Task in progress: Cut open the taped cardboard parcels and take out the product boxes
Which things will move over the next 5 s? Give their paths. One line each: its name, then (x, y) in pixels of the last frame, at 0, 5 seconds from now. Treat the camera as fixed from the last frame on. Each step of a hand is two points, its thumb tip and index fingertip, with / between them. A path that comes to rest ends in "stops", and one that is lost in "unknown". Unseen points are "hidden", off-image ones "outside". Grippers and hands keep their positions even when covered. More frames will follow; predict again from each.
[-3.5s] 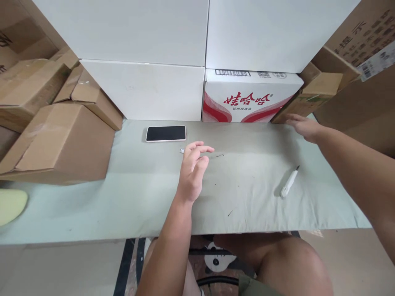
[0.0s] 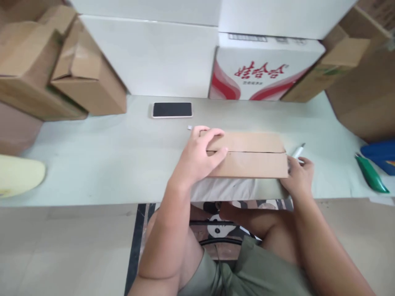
brown cardboard parcel: (247, 155) (259, 160)
left hand: (224, 149)/(223, 137) (257, 156)/(263, 147)

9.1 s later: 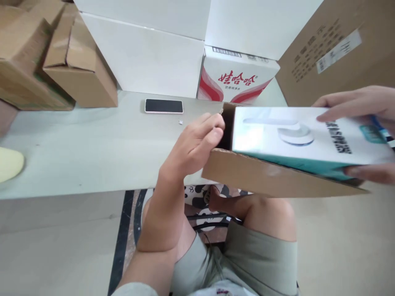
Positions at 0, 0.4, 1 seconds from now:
brown cardboard parcel: (272, 164) (238, 137) (279, 139)
left hand: (219, 127)/(213, 140) (212, 124)/(210, 131) outside/(250, 33)

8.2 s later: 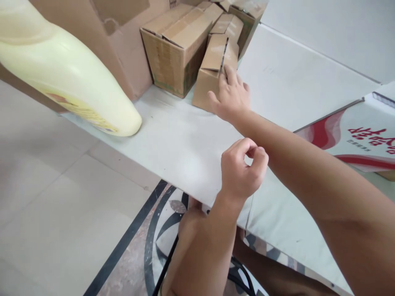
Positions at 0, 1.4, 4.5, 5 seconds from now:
brown cardboard parcel: (216, 70) (314, 209) (333, 232) (355, 246)
white utility knife: (378, 249) (378, 249) outside outside
left hand: (260, 150)/(253, 164) (366, 197)/(323, 189) outside/(351, 215) outside/(375, 245)
right hand: (209, 93)/(214, 75) (363, 240)/(359, 236) outside outside

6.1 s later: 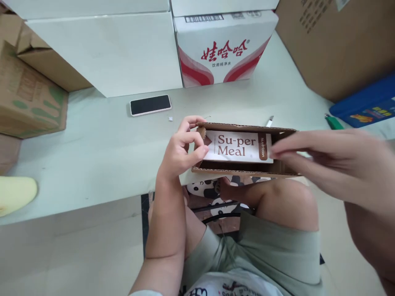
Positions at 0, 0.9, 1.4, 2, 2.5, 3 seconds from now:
brown cardboard parcel: (247, 151) (227, 143) (206, 122) (229, 109) stops
white Super Meal box: (238, 147) (254, 117) (318, 132) outside (207, 12) hidden
left hand: (210, 147)/(199, 156) (189, 132)/(194, 137) (187, 122)/(190, 115) outside outside/(196, 27) (209, 65)/(196, 75)
right hand: (280, 154)/(269, 153) (276, 143)/(270, 86) (345, 124)/outside outside outside/(222, 19) unknown

